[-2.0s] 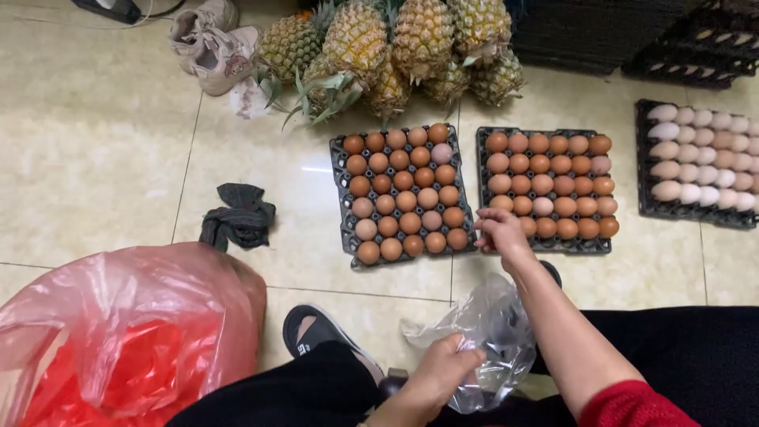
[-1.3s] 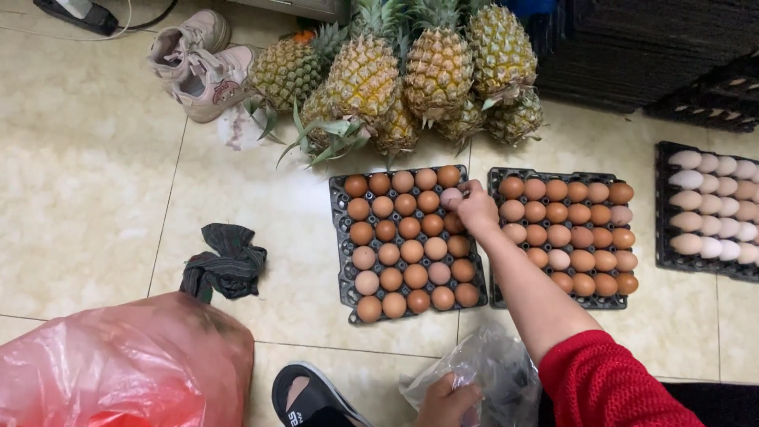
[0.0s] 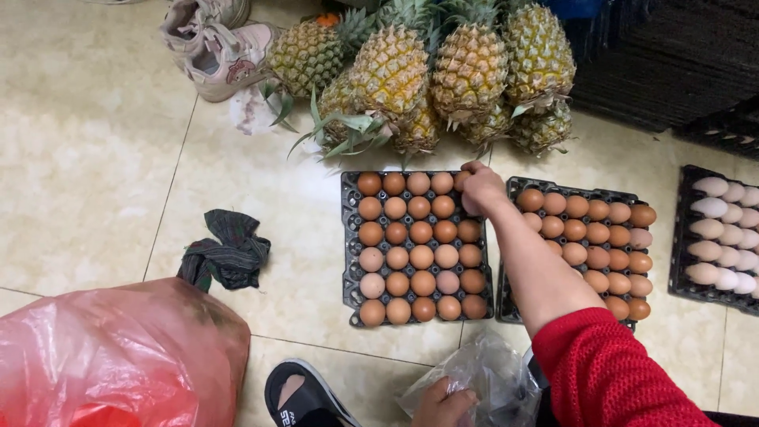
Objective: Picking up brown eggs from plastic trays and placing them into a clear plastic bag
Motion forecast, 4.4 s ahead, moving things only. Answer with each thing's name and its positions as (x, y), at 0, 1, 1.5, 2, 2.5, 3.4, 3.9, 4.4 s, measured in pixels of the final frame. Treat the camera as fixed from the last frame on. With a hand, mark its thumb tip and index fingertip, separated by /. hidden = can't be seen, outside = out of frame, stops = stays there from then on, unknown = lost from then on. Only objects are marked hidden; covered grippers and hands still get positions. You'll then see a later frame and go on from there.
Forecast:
clear plastic bag: (480, 380) (468, 401) (466, 397) (454, 388) (455, 393) (453, 381) (453, 386) (450, 391)
pale pink egg: hidden (462, 408) (458, 395) (454, 384) (451, 374) stops
brown egg: (463, 180) (438, 384) (441, 378) (444, 371) (448, 365) stops
brown egg: (473, 306) (473, 306) (473, 306) (473, 306) (470, 297) (504, 293) hidden hidden
left hand: (467, 396)/(473, 390) (428, 400)/(428, 385) outside outside outside outside outside outside
right hand: (465, 185)/(462, 170) (438, 387)/(432, 372) (425, 370)/(414, 343) (442, 386)/(419, 356) (472, 301)/(481, 283) (521, 268)/(509, 276) (460, 256)/(454, 237) (449, 259)/(447, 248)

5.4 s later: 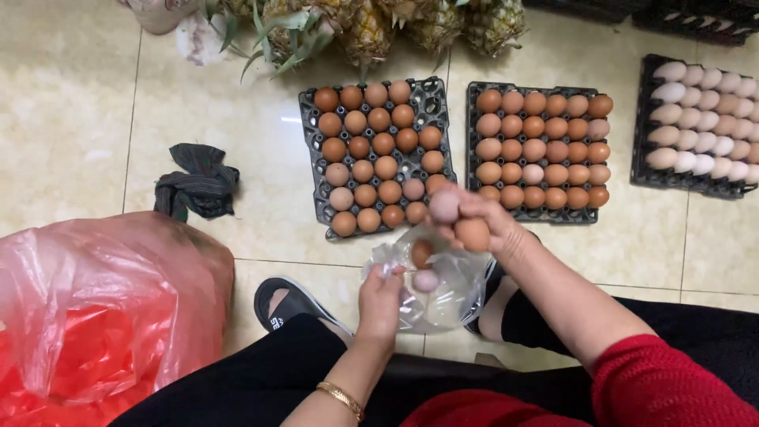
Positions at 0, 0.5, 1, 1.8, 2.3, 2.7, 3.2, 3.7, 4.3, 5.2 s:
clear plastic bag: (433, 280) (441, 281) (434, 283) (413, 277) (399, 276) (411, 271) (419, 272) (421, 275) (431, 278) (429, 271)
brown egg: (472, 234) (463, 275) (450, 276) (456, 272) stops
light brown egg: (444, 206) (455, 248) stops
tan egg: (385, 167) (385, 167) (385, 167) (385, 167) (380, 162) (388, 160) hidden hidden (456, 223) hidden
brown egg: (389, 191) (389, 191) (389, 191) (389, 191) (389, 191) (389, 191) (389, 191) (392, 186) (429, 202) hidden
left hand: (400, 273)/(405, 275) (415, 279)/(423, 284) (426, 292)/(434, 286) (425, 288)/(429, 282) (428, 273)/(428, 283) (429, 284)/(427, 281) (430, 287)/(430, 289) (435, 288)/(431, 293) (388, 275)/(397, 266) (410, 290)/(417, 289)
right hand: (460, 201)/(437, 185) (458, 244)/(451, 240) (444, 252)/(455, 232) (439, 215)/(442, 214) (381, 164)/(394, 147) (409, 156)/(399, 143) (394, 177)/(397, 173) (399, 196)/(390, 177) (441, 204)/(422, 185) (379, 281)/(368, 266)

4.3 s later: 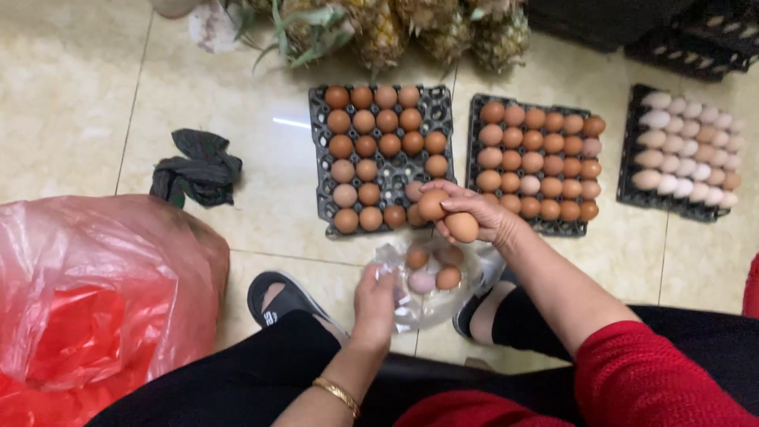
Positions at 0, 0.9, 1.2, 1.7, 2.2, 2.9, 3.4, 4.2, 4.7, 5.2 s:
clear plastic bag: (433, 279) (431, 272) (430, 269) (418, 279) (412, 273) (405, 267) (403, 267) (404, 267) (397, 268) (386, 276)
pale tan egg: (344, 196) (344, 196) (344, 196) (344, 196) (344, 196) (344, 196) hidden hidden (393, 172) hidden
left hand: (390, 274)/(399, 265) (412, 290)/(418, 290) (417, 291)/(417, 290) (408, 283)/(410, 282) (412, 276)/(412, 275) (409, 267)/(411, 266) (409, 267)/(412, 268) (408, 267)/(412, 268) (409, 267)/(413, 271) (410, 272)/(418, 273)
right hand: (447, 207)/(427, 188) (372, 281)/(362, 266) (376, 276)/(366, 265) (412, 253)/(412, 253) (362, 100)/(360, 95) (361, 174)/(342, 163) (342, 207)/(324, 207) (342, 207)/(323, 209) (379, 148)/(377, 156) (347, 227)/(346, 223)

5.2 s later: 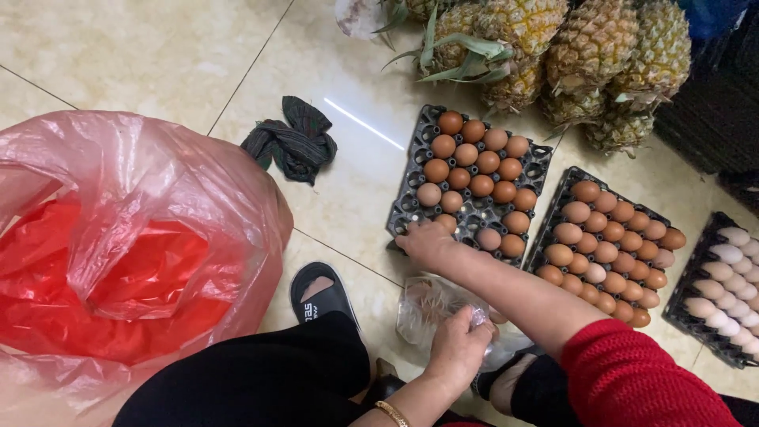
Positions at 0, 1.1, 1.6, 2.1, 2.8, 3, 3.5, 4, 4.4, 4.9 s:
clear plastic bag: (457, 320) (474, 333) (509, 339) (509, 339) (511, 345) (513, 346) (497, 339) (496, 342) (496, 340) (500, 331)
brown egg: (512, 246) (512, 246) (512, 246) (512, 246) (512, 246) (512, 246) (512, 246) (512, 246) (516, 247) (533, 251)
left hand: (487, 328)/(491, 331) (466, 327)/(465, 326) (454, 336)/(460, 331) (464, 343)/(470, 333) (467, 346)/(473, 338) (468, 347)/(474, 341) (475, 358)/(477, 355) (475, 349)/(475, 352) (478, 344)/(483, 344) (480, 341)/(488, 337)
right hand: (411, 249)/(409, 244) (530, 341)/(496, 310) (448, 335)/(440, 325) (417, 323)/(419, 322) (419, 320)/(423, 318) (447, 340)/(444, 350) (420, 366)/(424, 360) (475, 371)/(470, 370) (520, 254)/(538, 244) (568, 256)/(555, 242)

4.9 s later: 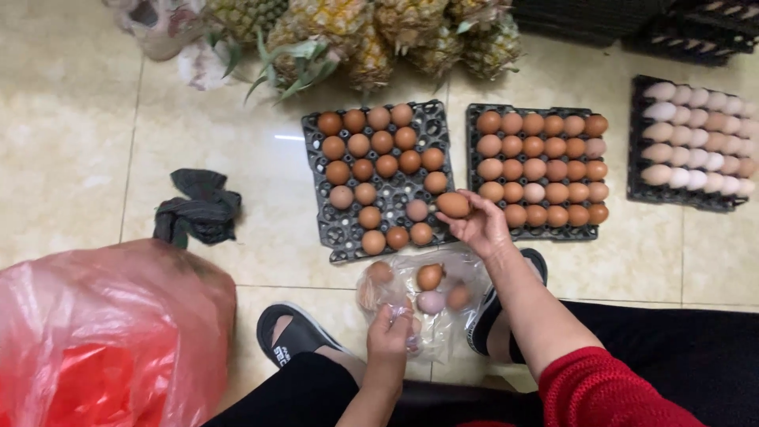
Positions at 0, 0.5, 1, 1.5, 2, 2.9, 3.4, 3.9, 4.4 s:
clear plastic bag: (422, 297) (424, 298) (419, 301) (421, 295) (419, 299) (397, 307) (402, 308) (412, 310) (422, 313)
brown egg: (453, 204) (462, 191) (455, 184) (465, 196) (454, 186) hidden hidden (429, 266) (446, 324)
brown egg: (432, 159) (432, 159) (436, 164) (446, 169) (434, 163) stops
tan egg: (374, 242) (374, 242) (374, 242) (374, 242) (374, 242) (366, 239) (369, 240) (397, 241) (411, 307)
left hand: (406, 313)/(415, 306) (406, 318)/(418, 311) (408, 318)/(414, 319) (406, 311)/(414, 308) (407, 314)/(416, 314) (398, 312)/(405, 312) (400, 312)/(405, 313) (395, 313)/(400, 307) (391, 310)/(391, 316)
right hand: (473, 198)/(461, 189) (462, 161)/(456, 171) (438, 168)/(435, 151) (454, 173)/(450, 156) (436, 168)/(439, 152) (378, 244)/(372, 233) (381, 247)/(375, 231) (418, 251)/(395, 226) (415, 315)/(404, 292)

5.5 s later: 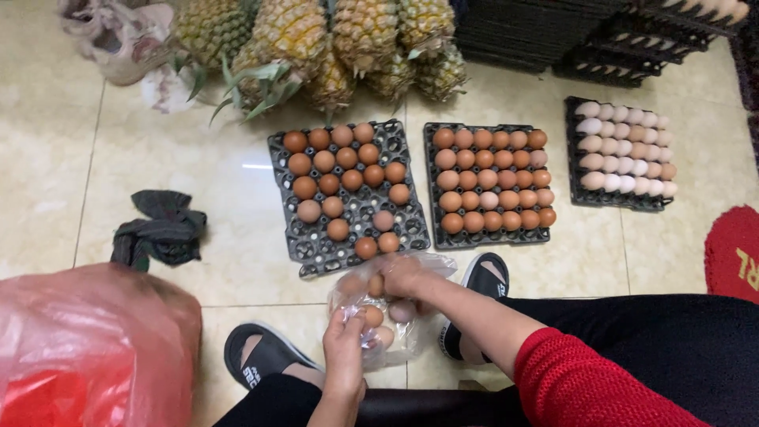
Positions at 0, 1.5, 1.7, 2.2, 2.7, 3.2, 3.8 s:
dark brown egg: (365, 248) (365, 248) (365, 248) (361, 249) (381, 236) (399, 236) (408, 223)
left hand: (357, 319)/(365, 309) (378, 315)/(382, 312) (384, 321)/(392, 318) (394, 327)/(397, 330) (397, 326)/(401, 326) stops
right hand: (382, 277)/(376, 283) (393, 291)/(387, 281) (400, 305)/(401, 307) (362, 255)/(360, 250) (396, 213)/(375, 220) (406, 219)/(388, 235) (412, 224)/(411, 211)

